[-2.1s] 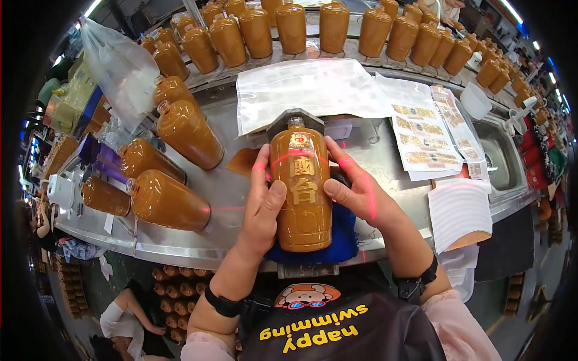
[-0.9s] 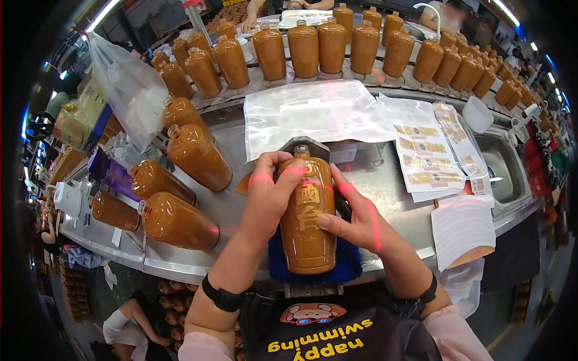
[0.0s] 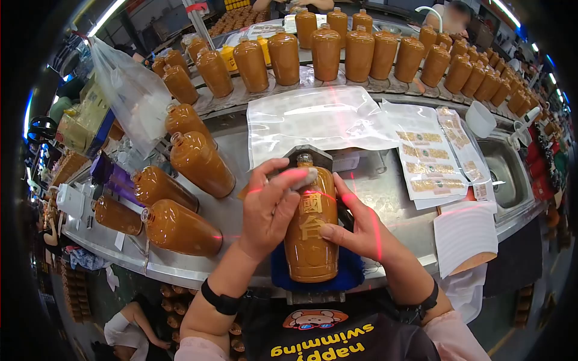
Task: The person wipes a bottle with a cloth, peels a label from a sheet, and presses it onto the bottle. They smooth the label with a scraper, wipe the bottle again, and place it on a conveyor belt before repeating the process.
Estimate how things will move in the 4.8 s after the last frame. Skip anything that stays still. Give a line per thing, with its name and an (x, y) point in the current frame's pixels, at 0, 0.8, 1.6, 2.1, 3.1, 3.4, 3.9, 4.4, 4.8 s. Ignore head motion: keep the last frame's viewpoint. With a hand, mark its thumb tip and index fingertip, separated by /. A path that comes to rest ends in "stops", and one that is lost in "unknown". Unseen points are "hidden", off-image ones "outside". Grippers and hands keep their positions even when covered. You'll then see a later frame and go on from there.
green scraper: hidden hidden (349, 174) (347, 180) hidden hidden (337, 184) (355, 189) (356, 190)
small white cloth: (305, 177) (303, 158) (296, 159) (298, 158) (293, 160) (282, 178) (301, 159) (303, 159) (306, 172)
left hand: (298, 193)/(304, 172) (304, 169)/(301, 167) (299, 177)/(299, 164) (302, 177)/(299, 165) (299, 179)/(293, 164) (300, 197)/(299, 182) (296, 176)/(292, 154) (302, 171)/(298, 154) (304, 188)/(309, 176)
right hand: (320, 232)/(336, 174) (320, 233)/(337, 174) (334, 159)/(324, 154) (331, 170)/(319, 158) (346, 203)/(321, 180) (348, 200)/(331, 170) (337, 176)/(337, 157) (350, 182)/(350, 164) (351, 183)/(354, 170)

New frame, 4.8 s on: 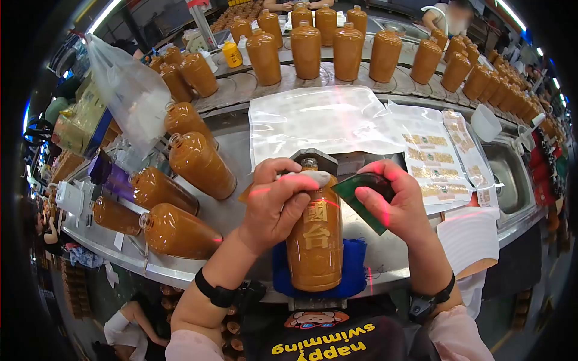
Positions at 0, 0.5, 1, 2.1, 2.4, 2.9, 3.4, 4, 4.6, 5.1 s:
green scraper: (363, 199) (352, 197) (304, 262) (302, 238) (383, 196) hidden hidden hidden hidden (387, 262)
gold label with green emblem: (425, 140) (425, 140) (425, 140) (425, 140) (425, 140) (418, 126) (423, 122) (402, 161) (313, 281) (320, 258)
small white cloth: (312, 179) (298, 209) (279, 219) (275, 241) hidden hidden hidden hidden hidden hidden
left hand: (309, 196)/(314, 183) (314, 246)/(317, 213) (287, 252)/(282, 220) (324, 282)/(285, 234) (323, 279)/(281, 232) (312, 278)/(278, 231) (313, 278)/(275, 232) (314, 279)/(282, 232) (298, 292)/(301, 287) (297, 262)/(290, 266)
right hand: (358, 192)/(361, 178) (346, 194)/(346, 177) (320, 273)/(311, 265) (320, 249)/(325, 243) (385, 199)/(384, 181) (434, 126)/(431, 122) (436, 107)/(437, 105) (409, 189)/(411, 176) (369, 291)/(385, 290) (361, 260)/(366, 259)

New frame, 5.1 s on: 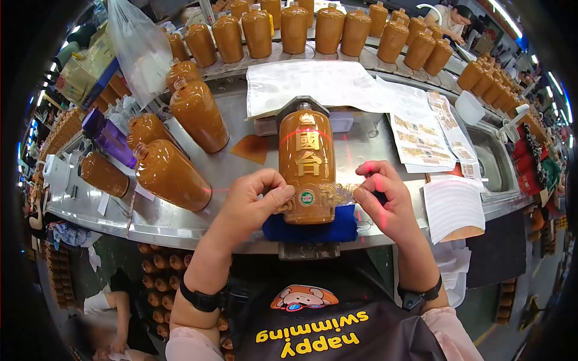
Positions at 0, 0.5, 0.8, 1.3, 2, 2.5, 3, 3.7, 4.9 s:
green scraper: (379, 195) (376, 196) (373, 196) (373, 196) (370, 191) (344, 183) (345, 184) (343, 189) hidden
left hand: (291, 190)/(283, 197) (293, 182)/(281, 189) (294, 182)/(280, 189) (294, 183)/(278, 188) (288, 182)/(275, 174) (289, 190)/(274, 154) (290, 192)/(274, 152) (293, 210)/(271, 156) (284, 186)/(275, 154)
right hand: (354, 193)/(359, 193) (352, 195)/(356, 195) (350, 194)/(355, 195) (350, 195)/(354, 196) (352, 190)/(351, 179) (322, 196)/(335, 152) (327, 195)/(335, 150) (320, 210)/(335, 151) unknown

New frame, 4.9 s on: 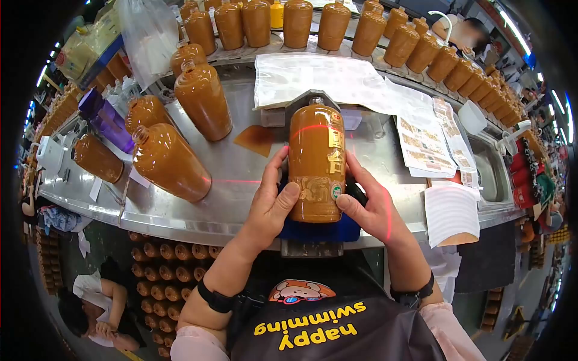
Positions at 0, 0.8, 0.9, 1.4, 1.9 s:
left hand: (297, 183)/(286, 148) (313, 221)/(285, 174) (313, 223)/(284, 176) (318, 233)/(290, 183) (317, 229)/(287, 180)

